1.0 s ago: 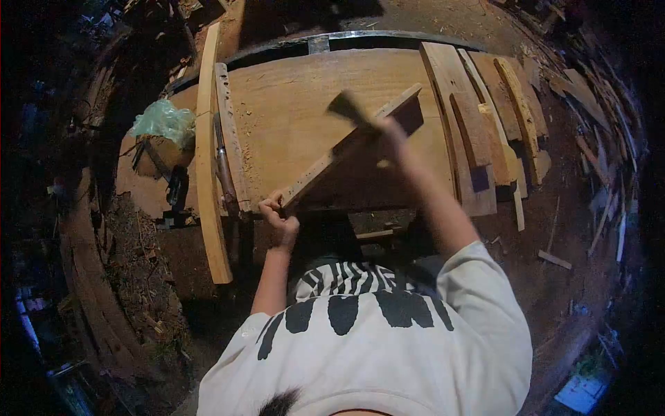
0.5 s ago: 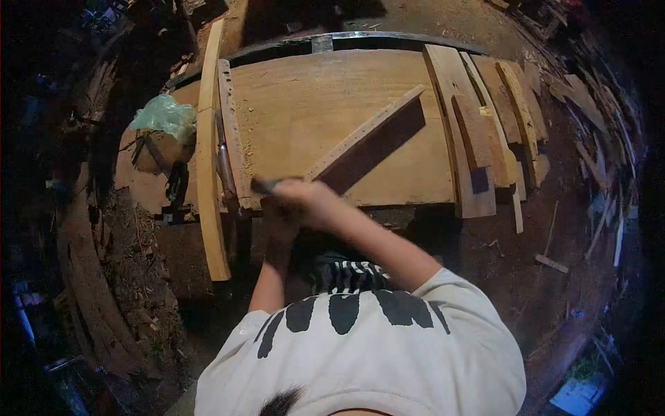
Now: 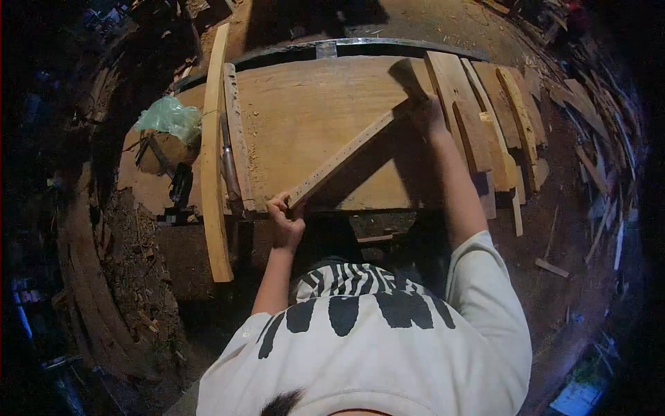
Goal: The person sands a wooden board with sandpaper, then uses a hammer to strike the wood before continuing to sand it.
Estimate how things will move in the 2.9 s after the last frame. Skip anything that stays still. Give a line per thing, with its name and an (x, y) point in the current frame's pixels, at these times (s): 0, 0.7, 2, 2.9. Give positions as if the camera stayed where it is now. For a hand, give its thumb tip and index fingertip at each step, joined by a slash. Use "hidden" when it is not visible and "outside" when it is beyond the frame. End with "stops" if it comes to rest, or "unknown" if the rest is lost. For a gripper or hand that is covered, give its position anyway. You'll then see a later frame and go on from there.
narrow wooden board with holes: (353, 148) (339, 147) (215, 140) (210, 132)
dark sandpaper sheet: (408, 80) (432, 146) (426, 148) (440, 152)
left hand: (298, 206)/(284, 206) (304, 189)/(294, 186) (224, 190)/(200, 186) (216, 185)/(196, 183)
right hand: (404, 101)/(403, 97) (422, 165)/(426, 161) (423, 164)/(429, 173) (429, 157)/(436, 153)

